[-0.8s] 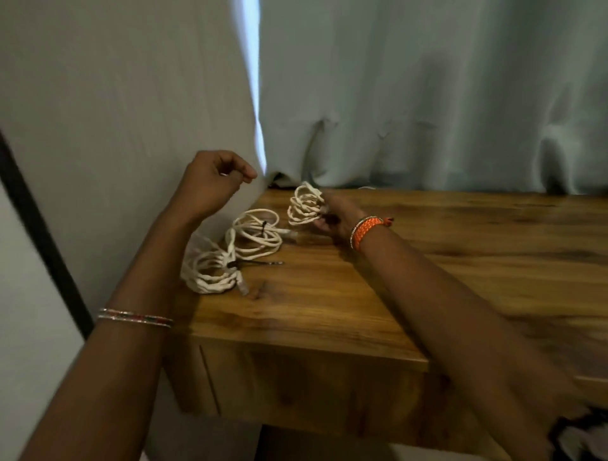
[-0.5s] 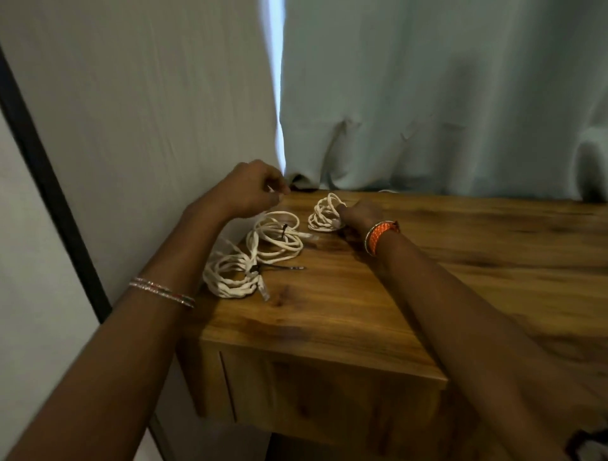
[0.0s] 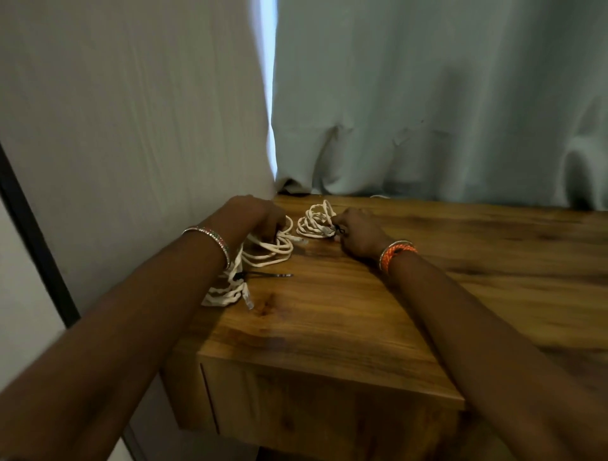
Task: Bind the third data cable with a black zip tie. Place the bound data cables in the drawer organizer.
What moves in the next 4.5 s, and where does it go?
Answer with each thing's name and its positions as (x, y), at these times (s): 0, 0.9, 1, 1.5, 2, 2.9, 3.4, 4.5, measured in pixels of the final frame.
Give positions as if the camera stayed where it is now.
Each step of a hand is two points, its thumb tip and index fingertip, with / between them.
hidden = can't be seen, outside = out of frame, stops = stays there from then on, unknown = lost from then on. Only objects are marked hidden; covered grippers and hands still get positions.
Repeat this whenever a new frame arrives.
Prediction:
small coiled white cable: (317, 221) outside outside hidden hidden hidden hidden hidden
loosely coiled white cable: (271, 244) (564, 219) outside hidden hidden hidden hidden hidden
left hand: (270, 242)/(273, 236) (569, 202)/(547, 214) outside unknown
right hand: (335, 236)/(328, 223) outside outside unknown

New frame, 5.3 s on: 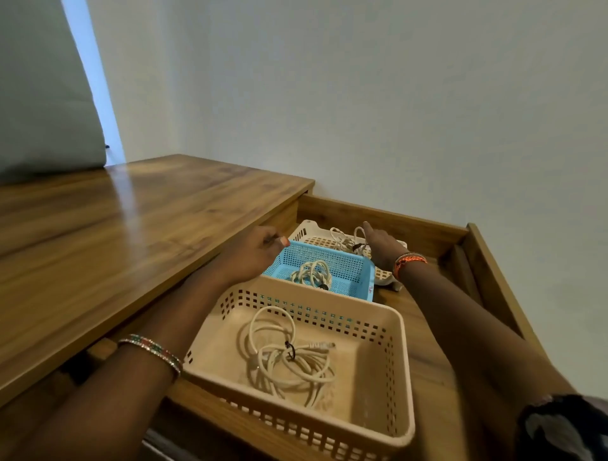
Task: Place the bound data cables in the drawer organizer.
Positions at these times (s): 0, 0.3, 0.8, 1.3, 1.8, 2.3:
wooden drawer: (337, 328) (337, 328) (353, 392) (292, 367) (207, 321) (202, 298)
left hand: (288, 236)/(291, 246) (324, 254)/(325, 259) outside (241, 313)/(257, 297) (38, 337)/(57, 320) (36, 332)/(66, 319)
right hand: (367, 261)/(366, 222) (386, 262)/(374, 251) (530, 328)/(518, 352) (389, 303)/(405, 310) (257, 279)/(237, 295) (215, 287)/(203, 288)

